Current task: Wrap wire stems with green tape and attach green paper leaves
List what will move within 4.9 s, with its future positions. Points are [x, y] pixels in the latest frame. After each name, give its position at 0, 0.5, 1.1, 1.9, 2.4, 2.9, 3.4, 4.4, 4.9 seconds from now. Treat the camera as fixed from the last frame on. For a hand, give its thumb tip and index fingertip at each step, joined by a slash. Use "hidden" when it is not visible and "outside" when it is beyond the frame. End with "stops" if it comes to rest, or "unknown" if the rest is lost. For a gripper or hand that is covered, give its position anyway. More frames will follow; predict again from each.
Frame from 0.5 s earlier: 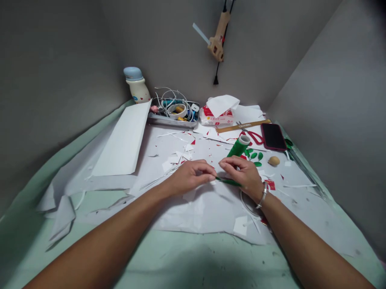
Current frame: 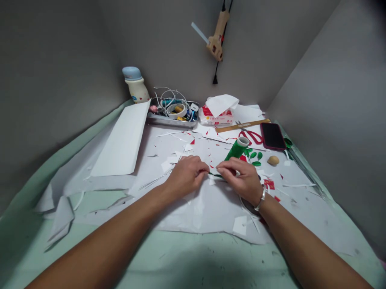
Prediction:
wire stem with green leaf: [216, 175] [211, 160] [214, 156] [211, 160] [217, 163] [222, 182] [214, 174] [224, 174] [219, 181]
left hand: [206, 173]/[210, 175] [201, 161]/[204, 163] [204, 161]/[205, 162] [202, 162]/[204, 165] [209, 165]/[210, 166] [212, 177]/[217, 182] [205, 171]/[209, 173] [213, 172]/[216, 175] [208, 177]/[214, 180]
right hand: [219, 169]/[217, 171] [211, 178]/[209, 180] [212, 176]/[209, 178] [211, 179]/[208, 179] [217, 171]/[213, 172] [225, 162]/[222, 165] [217, 171]/[214, 172] [220, 166]/[217, 168] [222, 165]/[219, 168]

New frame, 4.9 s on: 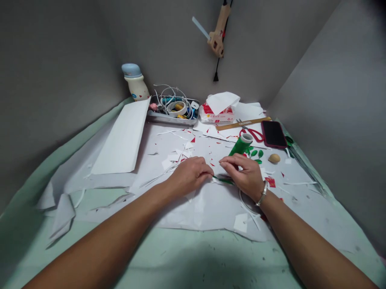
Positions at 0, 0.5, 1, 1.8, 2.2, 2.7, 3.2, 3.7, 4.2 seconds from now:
wire stem with green leaf: [220, 179] [213, 160] [218, 160] [215, 157] [222, 181] [213, 168] [216, 158] [224, 179] [218, 177]
left hand: [209, 175]/[215, 178] [203, 161]/[206, 163] [209, 162]/[210, 164] [204, 159]/[205, 161] [213, 177]/[216, 180] [205, 167]/[209, 169] [207, 160]/[208, 162] [215, 176]/[217, 179] [208, 173]/[212, 176]
right hand: [223, 163]/[220, 166] [213, 175]/[210, 176] [217, 170]/[213, 172] [213, 176]/[209, 178] [223, 162]/[222, 164] [216, 171]/[214, 173] [215, 173]/[211, 176] [223, 162]/[220, 165] [220, 167]/[217, 169]

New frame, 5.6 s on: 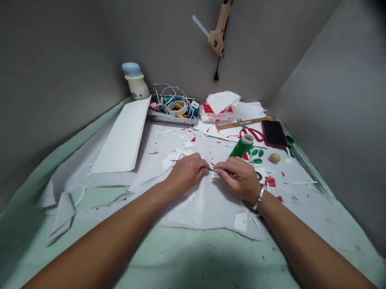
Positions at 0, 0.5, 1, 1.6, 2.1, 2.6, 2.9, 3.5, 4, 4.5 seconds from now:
wire stem with green leaf: [213, 169] [216, 155] [224, 177] [217, 176] [223, 178] [220, 161] [213, 162] [218, 160] [221, 181] [213, 161]
left hand: [206, 169]/[210, 171] [205, 158]/[207, 159] [215, 175]/[218, 177] [208, 173]/[212, 175] [213, 178]/[218, 179] [210, 167]/[212, 166] [203, 165]/[207, 166] [209, 162]/[210, 163] [209, 177]/[216, 180] [203, 163]/[205, 163]
right hand: [217, 170]/[214, 172] [213, 174]/[209, 176] [223, 162]/[221, 164] [220, 167]/[216, 169] [223, 162]/[220, 163] [220, 167]/[215, 169] [212, 176]/[210, 177] [218, 166]/[214, 168] [222, 162]/[219, 164] [214, 174]/[211, 175]

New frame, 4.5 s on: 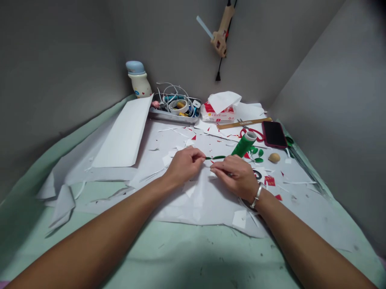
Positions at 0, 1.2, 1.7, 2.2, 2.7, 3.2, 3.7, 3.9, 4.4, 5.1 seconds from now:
wire stem with green leaf: [213, 158] [218, 158] [221, 178] [213, 159] [218, 155] [222, 176] [211, 161] [222, 176] [212, 160] [213, 157]
left hand: [203, 159]/[205, 160] [210, 159]/[212, 161] [210, 172]/[215, 177] [203, 160]/[206, 162] [209, 157]/[210, 158] [211, 171]/[216, 174] [202, 161]/[207, 162] [210, 170]/[216, 174] [202, 160]/[207, 161] [202, 158]/[206, 160]
right hand: [214, 170]/[210, 171] [217, 165]/[213, 166] [222, 159]/[220, 161] [212, 172]/[209, 174] [216, 166]/[213, 168] [224, 158]/[221, 160] [214, 170]/[211, 171] [224, 158]/[221, 160] [213, 172]/[210, 173] [212, 174]/[209, 175]

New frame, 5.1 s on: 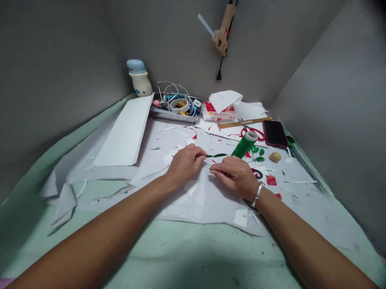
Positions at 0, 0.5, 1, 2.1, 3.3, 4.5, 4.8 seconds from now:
wire stem with green leaf: [215, 156] [220, 157] [223, 177] [216, 148] [222, 177] [217, 151] [218, 171]
left hand: [204, 157]/[207, 159] [211, 158]/[213, 160] [212, 170]/[217, 174] [208, 153]/[208, 153] [210, 172]/[215, 175] [207, 154]/[209, 154] [207, 167]/[213, 170]
right hand: [213, 172]/[210, 173] [218, 165]/[214, 167] [224, 157]/[221, 159] [215, 168]/[211, 170] [222, 160]/[219, 162] [214, 171]/[211, 173] [221, 162]/[218, 164]

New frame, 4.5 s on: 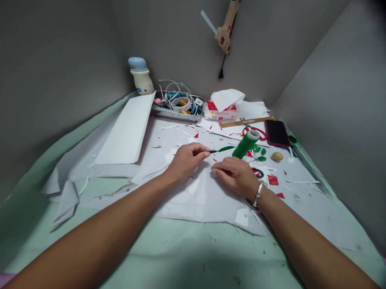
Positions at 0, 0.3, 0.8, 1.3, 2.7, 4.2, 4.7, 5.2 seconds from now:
wire stem with green leaf: [219, 150] [220, 170] [220, 150] [226, 173] [223, 175] [222, 175] [216, 155] [222, 156]
left hand: [208, 153]/[210, 153] [209, 166]/[215, 169] [209, 154]/[211, 153] [216, 169]/[220, 171] [213, 170]/[217, 172] [211, 169]/[217, 172] [205, 156]/[209, 157] [214, 157]/[215, 158]
right hand: [215, 170]/[212, 172] [223, 161]/[219, 162] [216, 169]/[212, 171] [225, 156]/[223, 158] [225, 158]/[222, 160] [225, 157]/[221, 159] [215, 169]/[212, 171] [222, 161]/[218, 163]

